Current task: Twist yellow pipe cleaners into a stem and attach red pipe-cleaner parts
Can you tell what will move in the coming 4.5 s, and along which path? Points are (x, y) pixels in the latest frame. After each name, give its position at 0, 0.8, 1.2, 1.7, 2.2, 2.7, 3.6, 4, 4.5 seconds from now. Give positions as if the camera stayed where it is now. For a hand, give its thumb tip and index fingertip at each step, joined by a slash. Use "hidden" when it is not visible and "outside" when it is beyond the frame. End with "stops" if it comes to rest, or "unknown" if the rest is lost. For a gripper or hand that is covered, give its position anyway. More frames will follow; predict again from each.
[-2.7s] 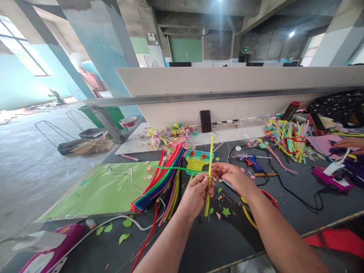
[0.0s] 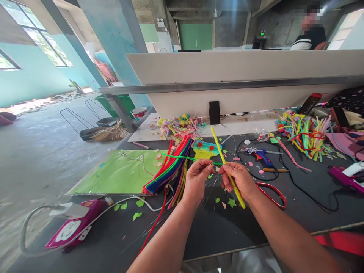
yellow pipe-cleaner stem: (226, 168) (224, 167) (218, 178) (215, 183) (216, 184) (216, 189) (249, 132) (238, 151) (230, 155)
left hand: (213, 167)/(211, 164) (216, 169)/(215, 169) (183, 151)/(183, 145) (181, 154)/(183, 149) (181, 153)/(182, 146) (182, 154)/(185, 153) (222, 152)/(224, 150) (242, 164)/(241, 166) (234, 166)/(234, 172)
right hand: (224, 165)/(221, 172) (223, 165)/(219, 172) (214, 176)/(214, 184) (210, 180)/(211, 189) (209, 182)/(211, 190) (208, 186)/(210, 195) (245, 137)/(239, 137) (236, 150)/(228, 150) (230, 156)/(226, 159)

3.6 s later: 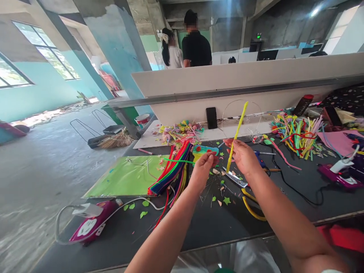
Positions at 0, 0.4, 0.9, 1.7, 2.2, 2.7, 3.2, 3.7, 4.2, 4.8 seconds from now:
yellow pipe-cleaner stem: (236, 138) (229, 154) (223, 158) (222, 158) (221, 161) (219, 161) (219, 161) (220, 161) (221, 161) (218, 161)
left hand: (214, 156)/(217, 154) (232, 166)/(232, 168) (226, 168)/(227, 173) (221, 166)/(220, 164) (219, 164)/(219, 167) (217, 164)/(217, 167) (217, 164)/(216, 170) stops
right hand: (233, 142)/(229, 142) (227, 153)/(221, 154) (223, 159)/(220, 162) (222, 162)/(220, 163) (221, 165)/(219, 167) stops

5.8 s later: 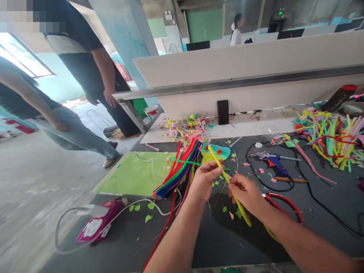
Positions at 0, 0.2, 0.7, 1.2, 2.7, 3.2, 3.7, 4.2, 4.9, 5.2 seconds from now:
yellow pipe-cleaner stem: (229, 184) (230, 187) (232, 185) (233, 196) (239, 169) (242, 168) (250, 155) (244, 160) (229, 172) (230, 170)
left hand: (222, 168)/(220, 161) (223, 168)/(221, 163) (209, 160)/(207, 151) (199, 158)/(202, 158) (242, 178)/(245, 183) (248, 184)/(248, 187) (241, 181)/(241, 178) (234, 174)/(236, 171) (231, 173)/(232, 174) (232, 174)/(233, 175)
right hand: (228, 185)/(231, 189) (227, 186)/(230, 190) (230, 185)/(233, 189) (227, 191)/(231, 194) (238, 170)/(235, 172) (239, 169)/(238, 172) (244, 165)/(243, 169) (244, 166)/(239, 170) (233, 174)/(229, 184) (233, 175)/(232, 181)

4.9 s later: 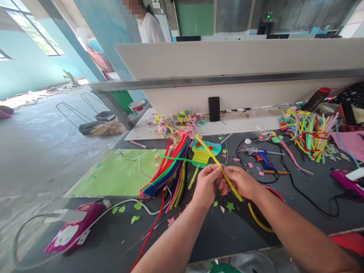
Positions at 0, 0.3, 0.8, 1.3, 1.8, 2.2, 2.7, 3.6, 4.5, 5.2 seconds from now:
yellow pipe-cleaner stem: (220, 167) (221, 165) (214, 163) (205, 158) (197, 156) (196, 156) (199, 154) (218, 163) (222, 168) (225, 169)
left hand: (222, 168)/(223, 169) (223, 169)/(224, 169) (218, 165)/(218, 167) (213, 164)/(213, 168) (206, 161)/(206, 164) (206, 161)/(204, 164) (207, 161)/(207, 163) (220, 167)/(219, 168) (224, 169)/(224, 174) (226, 171)/(225, 179)
right hand: (224, 169)/(220, 179) (224, 169)/(222, 175) (221, 174)/(220, 178) (217, 178)/(214, 176) (217, 177)/(215, 176) (216, 180)/(216, 181) (217, 179)/(217, 183) (229, 163)/(228, 166) (231, 164)/(230, 168) (245, 153)/(243, 151)

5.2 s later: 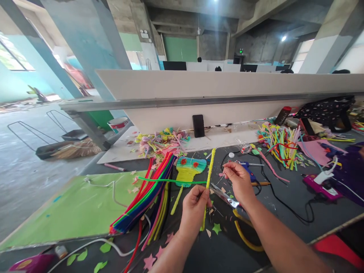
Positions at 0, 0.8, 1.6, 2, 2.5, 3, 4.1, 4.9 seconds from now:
yellow pipe-cleaner stem: (208, 187) (205, 186) (215, 187) (216, 192) (215, 188) (213, 186) (212, 190) (209, 204)
left hand: (209, 189)/(208, 198) (207, 189)/(208, 197) (197, 184)/(199, 179) (200, 189)/(198, 188) (198, 186)/(197, 183) (195, 182)/(194, 181) (175, 176)/(177, 172) (173, 177)/(177, 172)
right hand: (226, 169)/(224, 166) (221, 171)/(218, 162) (212, 182)/(210, 186) (211, 185)/(211, 191) (210, 184)/(210, 190) (210, 184)/(210, 189) (207, 187)/(206, 188) (202, 197)/(200, 197)

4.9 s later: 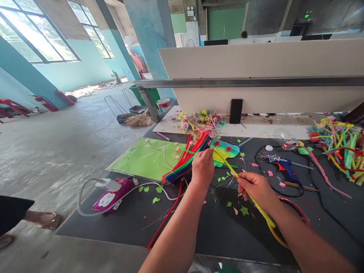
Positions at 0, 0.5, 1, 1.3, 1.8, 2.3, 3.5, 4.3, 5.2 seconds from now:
yellow pipe-cleaner stem: (243, 187) (244, 188) (245, 196) (251, 170) (244, 172) (243, 174) (244, 172) (244, 170) (244, 175)
left hand: (212, 153)/(215, 150) (212, 153)/(216, 144) (213, 153)/(216, 149) (224, 156)/(220, 147) (246, 170)/(245, 168) (247, 171)/(245, 177) (249, 174)/(244, 180) (248, 173)/(246, 174) (215, 151)/(213, 143)
right hand: (237, 178)/(233, 178) (236, 180)/(233, 182) (232, 185)/(230, 188) (249, 167)/(246, 167) (247, 170)/(244, 162) (272, 160)/(269, 157) (266, 165)/(264, 166) (250, 165)/(249, 165) (241, 175)/(243, 182)

